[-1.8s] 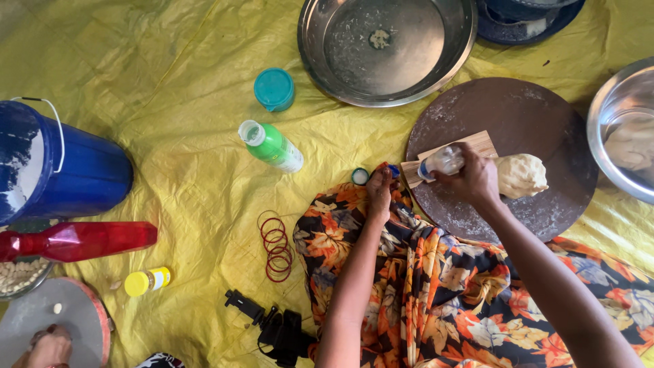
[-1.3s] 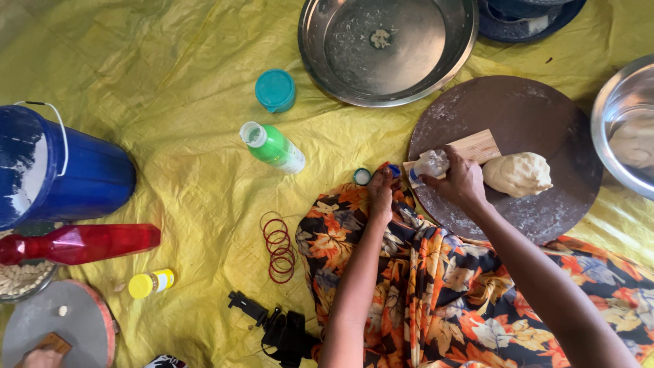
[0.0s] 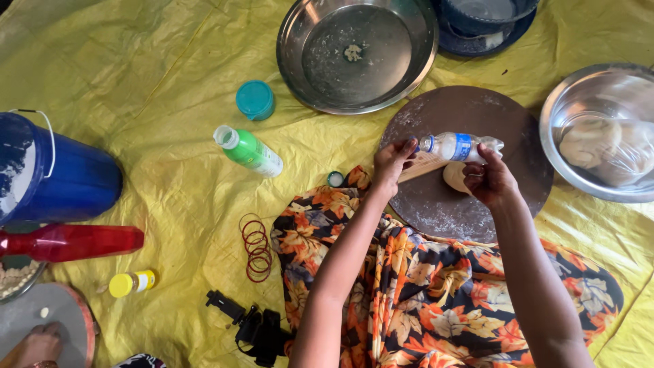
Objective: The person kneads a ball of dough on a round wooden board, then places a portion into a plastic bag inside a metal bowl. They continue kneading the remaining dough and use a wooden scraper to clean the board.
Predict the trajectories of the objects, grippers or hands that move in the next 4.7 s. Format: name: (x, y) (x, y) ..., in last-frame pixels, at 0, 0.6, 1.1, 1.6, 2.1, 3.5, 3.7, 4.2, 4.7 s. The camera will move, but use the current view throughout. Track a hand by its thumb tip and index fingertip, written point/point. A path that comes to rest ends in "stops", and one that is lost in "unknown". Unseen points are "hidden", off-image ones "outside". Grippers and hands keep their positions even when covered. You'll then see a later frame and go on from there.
clear plastic bottle with blue label: (460, 147) (472, 148) (488, 141) (492, 136) (490, 147) (478, 149) (476, 143) (497, 139) (508, 145)
small blue bottle cap: (414, 146) (427, 140) (452, 121) (447, 121) (445, 127) (444, 138) (444, 140) (443, 146) (440, 126)
left hand: (413, 145)/(412, 146) (428, 132)/(426, 147) (457, 132)/(459, 112) (452, 113)/(440, 127) (451, 125)/(448, 123) (459, 158)/(454, 100) (436, 115)/(439, 117) (434, 152)/(436, 137) (446, 128)/(441, 125)
right hand: (481, 147)/(480, 153) (484, 159)/(492, 149) (508, 144)/(494, 149) (496, 155)/(517, 136) (493, 163)/(511, 149) (510, 147)/(470, 157) (506, 142)/(471, 152) (531, 140)/(490, 147) (540, 148)/(505, 153)

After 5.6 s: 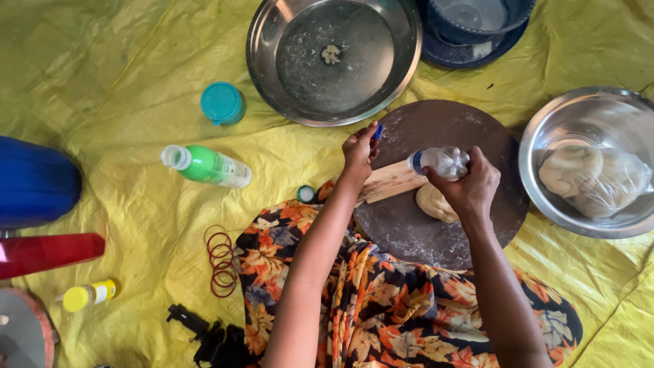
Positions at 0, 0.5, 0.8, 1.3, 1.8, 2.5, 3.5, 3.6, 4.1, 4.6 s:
clear plastic bottle with blue label: (439, 162) (414, 156) (398, 164) (413, 162) (416, 159) (406, 168) (411, 160) (415, 161) (435, 160) (434, 158)
small blue bottle cap: (378, 132) (361, 139) (352, 138) (356, 142) (359, 143) (362, 144) (379, 156) (386, 157) (383, 155) (380, 152)
left hand: (375, 124)/(371, 130) (357, 130)/(355, 139) (349, 132)/(347, 139) (352, 136)/(349, 142) (355, 137)/(354, 143) (357, 140)/(358, 146) (376, 149)/(368, 148) (383, 149)/(380, 152) (380, 143)/(358, 142) (378, 143)/(364, 145)
right hand: (429, 170)/(459, 158) (401, 166)/(425, 150) (386, 172)/(412, 152) (402, 168)/(428, 152) (402, 169)/(428, 154) (394, 177)/(417, 165) (404, 163)/(422, 150) (410, 165)/(428, 151) (425, 167)/(447, 153) (425, 164)/(450, 150)

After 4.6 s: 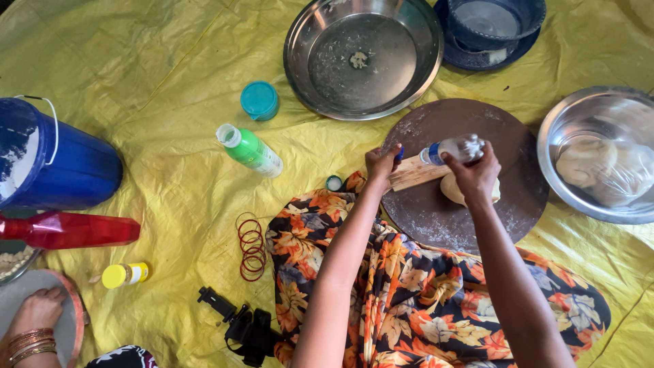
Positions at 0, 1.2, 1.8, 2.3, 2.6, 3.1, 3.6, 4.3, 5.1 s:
clear plastic bottle with blue label: (453, 151) (456, 165) (473, 154) (476, 158) (475, 162) (481, 160) (469, 164) (466, 141) (455, 138)
small blue bottle cap: (400, 154) (422, 154) (442, 136) (445, 141) (445, 147) (452, 142) (438, 148) (435, 131) (432, 113)
left hand: (398, 146)/(384, 149) (423, 144)/(418, 157) (424, 138)/(421, 103) (427, 136)/(425, 113) (443, 144)/(437, 144) (445, 146)/(444, 136) (443, 141)/(432, 155) (442, 111)/(435, 123) (440, 115)/(418, 108)
right hand: (445, 156)/(467, 145) (464, 182)/(480, 159) (491, 165)/(485, 163) (492, 170)/(490, 166) (489, 173)/(490, 169) (493, 173)/(494, 170) (477, 171)/(488, 162) (489, 146)/(480, 144) (477, 137)/(460, 156)

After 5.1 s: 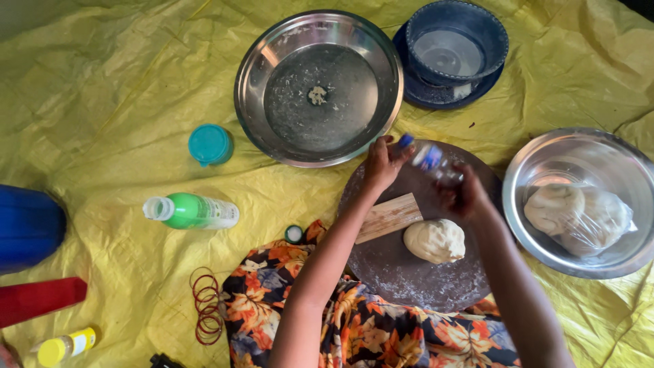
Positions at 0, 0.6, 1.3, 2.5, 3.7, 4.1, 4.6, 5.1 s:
clear plastic bottle with blue label: (433, 162) (461, 18) (461, 18) hidden hidden hidden hidden hidden
small blue bottle cap: (406, 141) outside hidden hidden hidden hidden hidden hidden
large ball of dough: (434, 240) (434, 240) (459, 258) (449, 258) stops
ridged wooden paddle: (385, 218) (385, 218) (377, 229) (372, 224) stops
left hand: (414, 149)/(390, 137) (347, 211)/(333, 198) (354, 250)/(340, 218) (351, 230)/(350, 214) (354, 234)/(354, 216) (353, 235)/(352, 221) (353, 240)/(355, 220) (356, 240)/(353, 233)
right hand: (456, 164)/(438, 184) (421, 226)/(428, 186) (457, 241)/(490, 244) (405, 223)/(407, 216) (407, 216)/(404, 209) (402, 220)/(405, 209) (383, 222)/(380, 219) (419, 199)/(418, 193)

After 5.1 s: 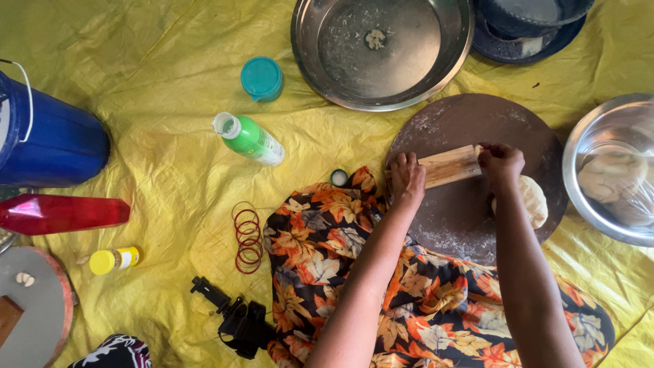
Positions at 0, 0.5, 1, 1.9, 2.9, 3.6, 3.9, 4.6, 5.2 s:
left hand: (411, 187)/(409, 180) (412, 184)/(411, 177) (409, 185)/(409, 179) (408, 181)/(409, 173) (411, 181)/(408, 163) (413, 181)/(410, 167) (414, 180)/(412, 170) stops
right hand: (483, 151)/(483, 144) (491, 152)/(485, 142) (478, 155)/(482, 146) (456, 154)/(456, 146) (431, 167)/(430, 161) (441, 164)/(435, 162) (444, 168)/(442, 165) (482, 172)/(475, 165) (470, 168)/(465, 165)

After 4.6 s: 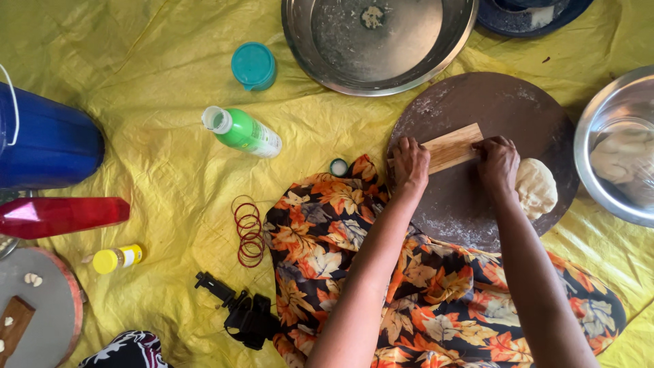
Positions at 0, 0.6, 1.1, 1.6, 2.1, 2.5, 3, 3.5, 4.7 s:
ridged wooden paddle: (445, 150) (444, 149) (443, 148) (446, 147) (436, 157) stops
left hand: (413, 167)/(411, 153) (413, 167)/(411, 156) (412, 166)/(410, 156) (412, 164)/(410, 150) (407, 184)/(391, 144) (397, 192)/(387, 158) (397, 192)/(388, 152) stops
right hand: (484, 153)/(476, 145) (471, 148)/(466, 146) (466, 158)/(458, 152) (459, 157)/(461, 147) (474, 153)/(471, 140) (462, 166)/(472, 149) (467, 159)/(468, 165) (402, 178)/(404, 171) (406, 186)/(397, 183)

